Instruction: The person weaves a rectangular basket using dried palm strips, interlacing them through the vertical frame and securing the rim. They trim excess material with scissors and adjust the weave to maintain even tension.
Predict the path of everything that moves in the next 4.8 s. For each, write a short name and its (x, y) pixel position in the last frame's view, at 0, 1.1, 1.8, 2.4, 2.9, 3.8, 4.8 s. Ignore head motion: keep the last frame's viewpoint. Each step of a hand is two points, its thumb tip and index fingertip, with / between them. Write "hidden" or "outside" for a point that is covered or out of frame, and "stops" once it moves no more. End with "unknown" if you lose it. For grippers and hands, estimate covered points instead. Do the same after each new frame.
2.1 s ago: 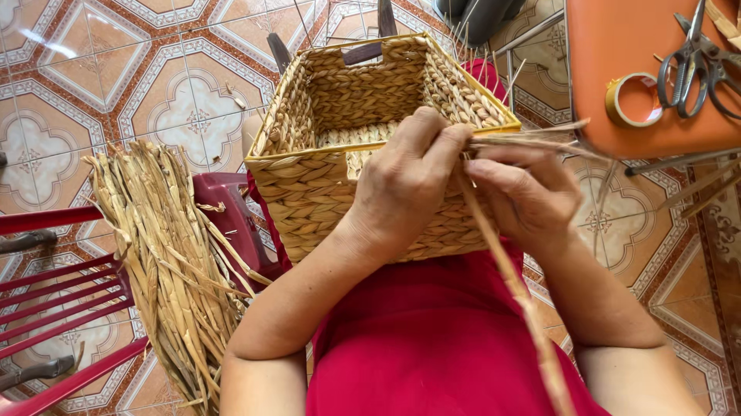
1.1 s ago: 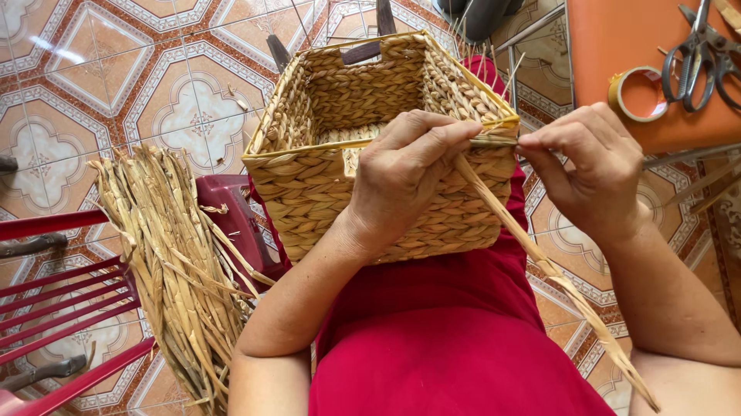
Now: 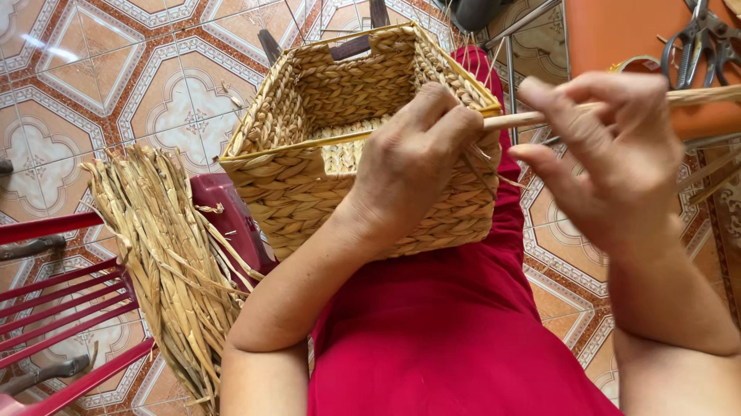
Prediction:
long dried palm strip: (602, 107) (580, 123) (550, 130) (541, 155) (478, 164) (475, 170) (472, 172)
left hand: (480, 130)/(473, 122) (455, 134)/(454, 119) (462, 168)/(459, 151) (468, 161)/(456, 143) (466, 168)/(450, 135) (429, 149)/(448, 141) (451, 146)/(453, 149)
right hand: (506, 149)/(520, 110) (500, 170)/(503, 151) (483, 146)/(469, 138) (459, 168)/(469, 142) (482, 146)/(478, 136) stops

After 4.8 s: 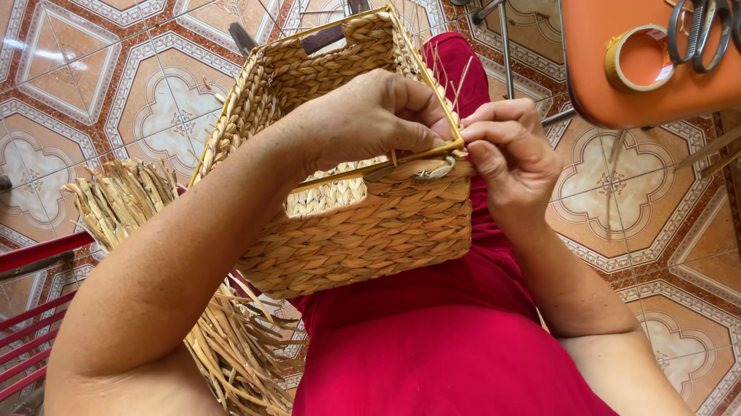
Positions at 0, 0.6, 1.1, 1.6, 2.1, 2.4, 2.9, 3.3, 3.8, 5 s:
long dried palm strip: (461, 169) (459, 171) (498, 172) (449, 178) (506, 175) (472, 193) (470, 199) (466, 197) (465, 183) (468, 192)
left hand: (437, 142)/(441, 143) (431, 147)/(437, 150) (430, 145)/(441, 149) (443, 145)/(436, 158) (451, 146)/(430, 158) (452, 164)/(452, 169) (445, 183)/(462, 179) (454, 171)/(459, 177) (447, 202)/(457, 156) (433, 202)/(456, 168)
right hand: (467, 141)/(464, 133) (464, 145)/(465, 135) (451, 150)/(474, 148) (459, 186)/(467, 162) (469, 154)/(470, 147) (472, 162)/(476, 130) (481, 173)/(483, 160) (477, 168)/(481, 165) (487, 169)/(484, 146) (476, 173)/(475, 156)

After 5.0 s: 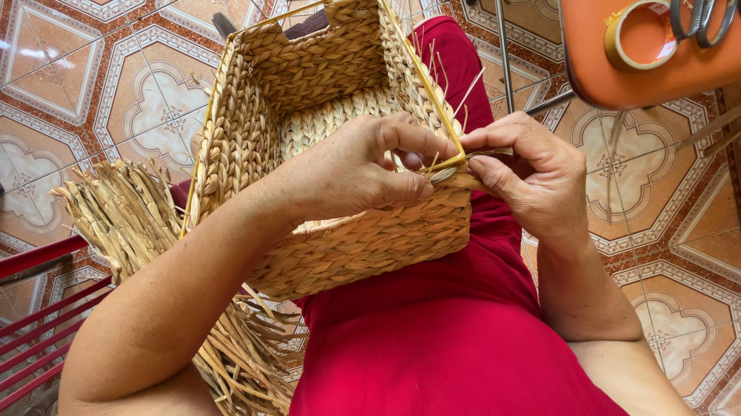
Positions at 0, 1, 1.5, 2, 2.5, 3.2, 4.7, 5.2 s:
long dried palm strip: (465, 181) (477, 185) (502, 188) (485, 178) (492, 177) (580, 109) (511, 174) (510, 162)
left hand: (429, 193)/(453, 158) (433, 195)/(456, 163) (432, 191)/(445, 154) (423, 186)/(432, 146) (442, 168)/(434, 153) (451, 161)/(438, 150) (402, 111)/(423, 139) (420, 130)/(415, 131)
right hand: (473, 162)/(472, 144) (476, 159)/(478, 145) (512, 127)/(515, 107) (484, 134)/(498, 132) (490, 127)/(502, 123) (684, 76)/(674, 59) (450, 139)/(473, 134) (449, 138)/(453, 128)

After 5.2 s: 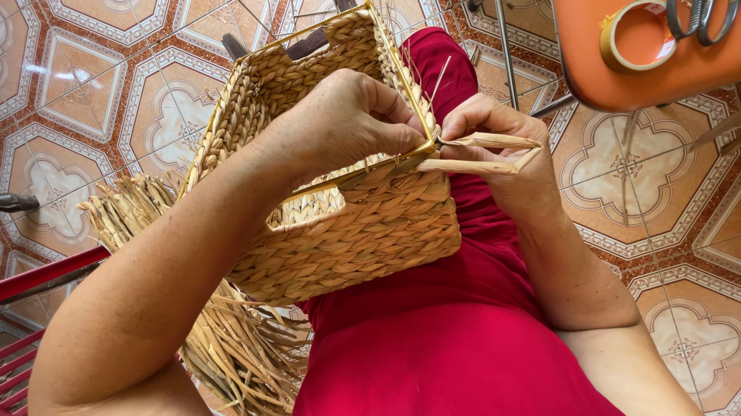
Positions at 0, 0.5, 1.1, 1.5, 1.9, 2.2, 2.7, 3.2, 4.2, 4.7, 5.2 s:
long dried palm strip: (509, 166) (516, 166) (516, 173) (513, 177) (514, 180) (512, 182) (406, 134) (435, 151) (390, 146) (390, 149) (397, 152)
left hand: (418, 138)/(414, 139) (422, 134)/(400, 153) (429, 142)/(416, 154) (422, 151)/(420, 150) (425, 151)/(420, 154) (430, 152)/(423, 155) (332, 115)/(322, 119) (419, 141)/(412, 133) (378, 140)/(367, 133) (360, 143)/(362, 139) (362, 156)/(374, 155)
right hand: (448, 145)/(451, 134) (450, 150)/(450, 131) (451, 150)/(455, 131) (451, 156)/(447, 140) (450, 157)/(452, 144) (450, 159)/(444, 147) (455, 157)/(456, 145) (453, 155)/(458, 144) unknown

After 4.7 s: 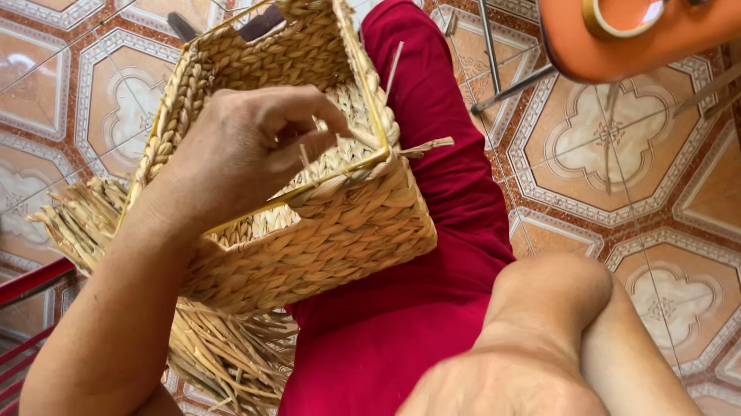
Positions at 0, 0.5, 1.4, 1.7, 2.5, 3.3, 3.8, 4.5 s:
rectangular woven basket: (287, 156) (299, 147) (298, 149) (306, 148) (304, 148) (310, 149) (312, 147) (309, 152)
long dried palm strip: (362, 138) (368, 144) (407, 144) (431, 154) (430, 157) (435, 169) stops
left hand: (328, 134)/(331, 129) (330, 150)/(344, 147) (372, 139)/(398, 140) (389, 152)/(419, 155) (423, 146)/(432, 158) (413, 162)/(436, 174) (412, 164)/(434, 169) (419, 157)/(438, 164)
right hand: outside (402, 115)/(384, 99) (438, 167)/(422, 151) (449, 179)/(435, 168) (443, 168)/(441, 155) (456, 177)/(461, 167) (446, 171)/(447, 155) (436, 175)/(436, 161)

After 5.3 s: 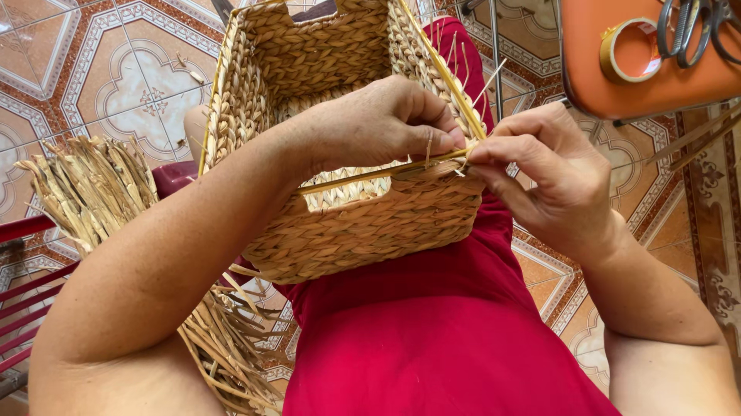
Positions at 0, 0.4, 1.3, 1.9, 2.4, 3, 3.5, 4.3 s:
long dried palm strip: (461, 154) (446, 138) (494, 122) (527, 154) (493, 147) (482, 138) (461, 137) (465, 157)
left hand: (452, 145)/(455, 149) (380, 94)/(410, 63) (441, 160)/(425, 131) (449, 138)/(432, 136) (445, 147)/(435, 137) (445, 151)/(435, 145) (421, 123)/(433, 125) (411, 110)/(414, 110)
right hand: (478, 168)/(487, 148) (508, 144)/(517, 120) (532, 101)/(523, 101) (590, 144)/(570, 117) (493, 160)/(509, 138) (462, 172)/(452, 150) (455, 167)/(453, 149) (459, 159)/(462, 141)

